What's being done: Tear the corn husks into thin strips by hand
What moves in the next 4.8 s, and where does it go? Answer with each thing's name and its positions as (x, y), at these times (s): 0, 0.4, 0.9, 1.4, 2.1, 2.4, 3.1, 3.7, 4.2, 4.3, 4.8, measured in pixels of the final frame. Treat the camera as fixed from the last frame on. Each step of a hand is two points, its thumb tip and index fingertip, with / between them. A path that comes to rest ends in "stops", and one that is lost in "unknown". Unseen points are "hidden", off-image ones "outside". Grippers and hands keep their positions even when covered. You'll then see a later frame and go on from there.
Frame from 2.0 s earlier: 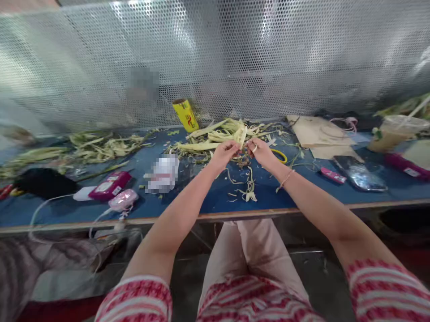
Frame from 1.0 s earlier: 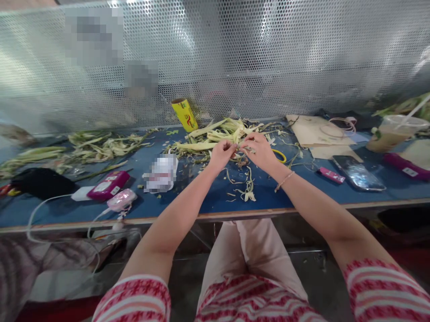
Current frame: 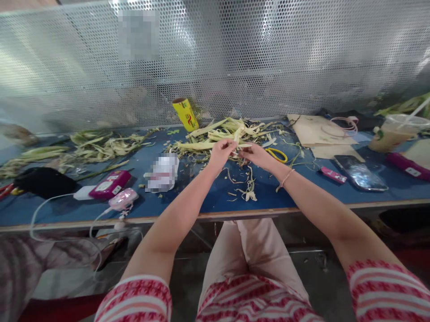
left hand: (237, 143)/(235, 147) (238, 146)/(235, 152) (248, 156)/(244, 155) (243, 144)/(243, 151) (240, 142)/(237, 152) (242, 146)/(238, 156) (240, 152)/(238, 152) (243, 151)/(241, 152) (242, 149)/(242, 149) (243, 152)/(241, 150) (240, 146)/(238, 148)
right hand: (237, 154)/(239, 153) (245, 144)/(245, 146) (242, 147)/(241, 148) (241, 151)/(241, 148) (241, 139)/(241, 154) (244, 139)/(243, 145) (241, 149)/(242, 150) (239, 156)/(242, 157) (243, 153)/(244, 155) stops

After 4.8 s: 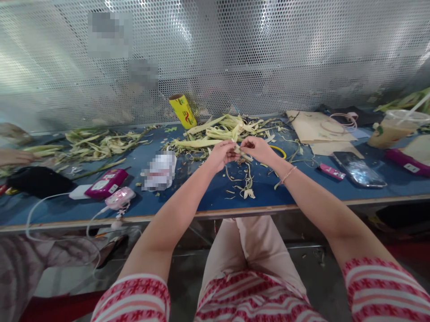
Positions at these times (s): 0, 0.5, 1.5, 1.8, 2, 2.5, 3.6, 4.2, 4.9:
left hand: (238, 144)/(236, 146) (238, 144)/(236, 145) (239, 145)/(239, 149) (240, 146)/(242, 150) (243, 148)/(242, 153) (240, 148)/(240, 154) (239, 144)/(239, 150) stops

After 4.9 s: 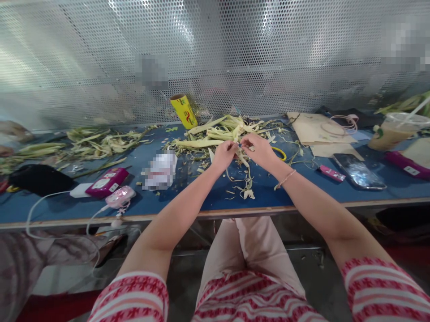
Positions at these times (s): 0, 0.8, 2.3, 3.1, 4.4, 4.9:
left hand: (237, 143)/(236, 151) (237, 145)/(234, 152) (234, 137)/(232, 144) (236, 136)/(233, 141) (240, 138)/(236, 148) unknown
right hand: (245, 147)/(241, 147) (243, 150)/(240, 147) (237, 144)/(242, 154) (242, 141)/(246, 148) (243, 142)/(249, 150) (244, 140)/(252, 148)

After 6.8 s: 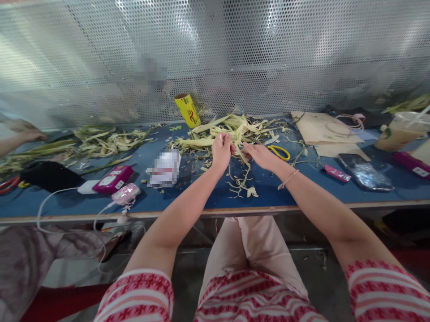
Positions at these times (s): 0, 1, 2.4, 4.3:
pale corn husk piece: (237, 146) (246, 144) (248, 144) (241, 142)
left hand: (232, 131)/(230, 141) (249, 150)/(247, 145) (252, 156)/(252, 152) unknown
right hand: (241, 143)/(246, 158) (245, 137)/(248, 143) (248, 134)/(249, 140) (243, 138)/(249, 147)

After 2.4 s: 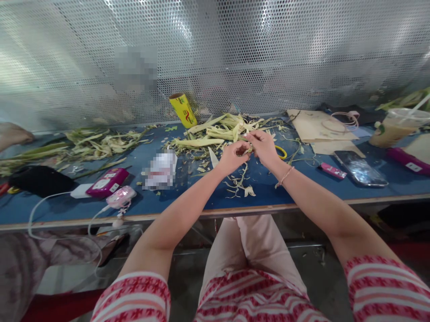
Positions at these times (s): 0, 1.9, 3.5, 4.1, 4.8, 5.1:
right hand: (244, 133)/(246, 140) (239, 138)/(245, 146) (245, 130)/(246, 138) (243, 142)/(249, 133) stops

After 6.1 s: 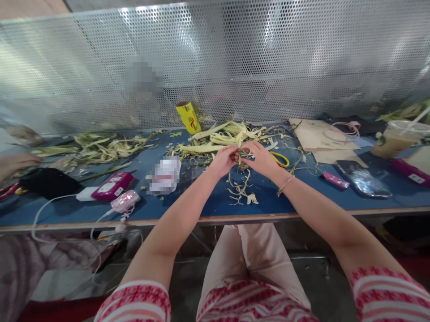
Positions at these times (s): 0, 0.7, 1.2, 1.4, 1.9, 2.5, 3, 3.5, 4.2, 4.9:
pale corn husk piece: (240, 150) (243, 149) (245, 150) (243, 150) (244, 150) (243, 152) (246, 154) (248, 157) (240, 148) (244, 151)
left hand: (240, 146)/(237, 150) (243, 153)/(242, 157) (246, 153)/(240, 157) (242, 149)/(236, 155) (241, 146)/(234, 153) (244, 144)/(240, 149) (245, 147)/(238, 154) (246, 154)/(240, 158) (238, 144)/(232, 149) (249, 155)/(239, 161)
right hand: (241, 159)/(238, 150) (244, 150)/(245, 152) (246, 146)/(248, 152) (245, 149)/(251, 156) (246, 148)/(251, 153) (241, 154)/(247, 157) (248, 149)/(248, 153) (249, 146)/(251, 146) (243, 153)/(247, 152) (247, 149)/(248, 155)

